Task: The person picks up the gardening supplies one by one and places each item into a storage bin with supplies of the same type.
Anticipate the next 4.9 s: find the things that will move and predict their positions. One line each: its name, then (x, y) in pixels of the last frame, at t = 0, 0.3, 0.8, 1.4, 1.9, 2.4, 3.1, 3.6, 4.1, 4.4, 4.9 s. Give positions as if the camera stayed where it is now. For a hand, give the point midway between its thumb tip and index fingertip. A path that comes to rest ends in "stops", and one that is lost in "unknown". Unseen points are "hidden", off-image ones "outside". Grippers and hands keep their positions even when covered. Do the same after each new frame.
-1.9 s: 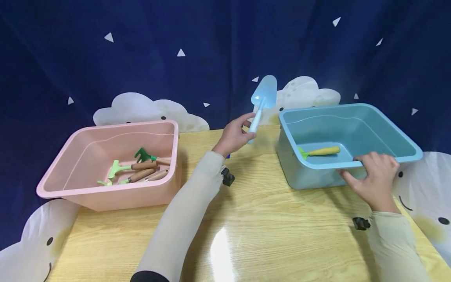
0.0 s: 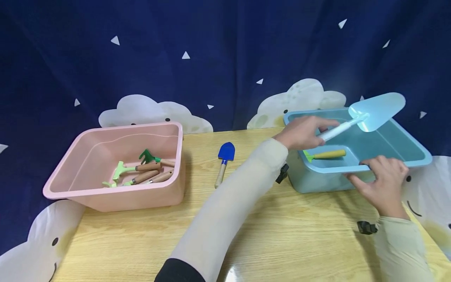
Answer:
dark blue shovel with wooden handle: (225, 161) (225, 161) (225, 161) (225, 161) (225, 161) (225, 161) (222, 156) (221, 157) (226, 159) (235, 164) (234, 164)
left hand: (333, 133) (335, 133) (332, 123) (276, 119) (252, 137) (237, 150) (228, 166) (224, 168) (228, 169) (234, 174) (231, 175)

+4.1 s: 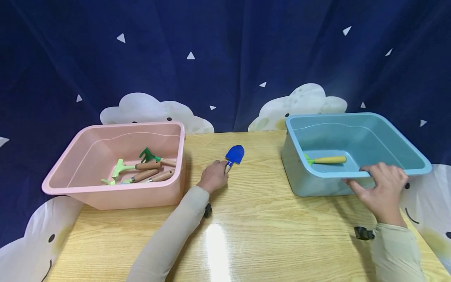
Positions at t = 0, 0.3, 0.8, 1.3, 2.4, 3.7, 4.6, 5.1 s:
dark blue shovel with wooden handle: (231, 162) (240, 167) (239, 168) (242, 169) (245, 172) (249, 144) (271, 115) (304, 104)
left hand: (228, 171) (234, 175) (231, 177) (235, 177) (237, 179) (243, 158) (262, 131) (286, 119)

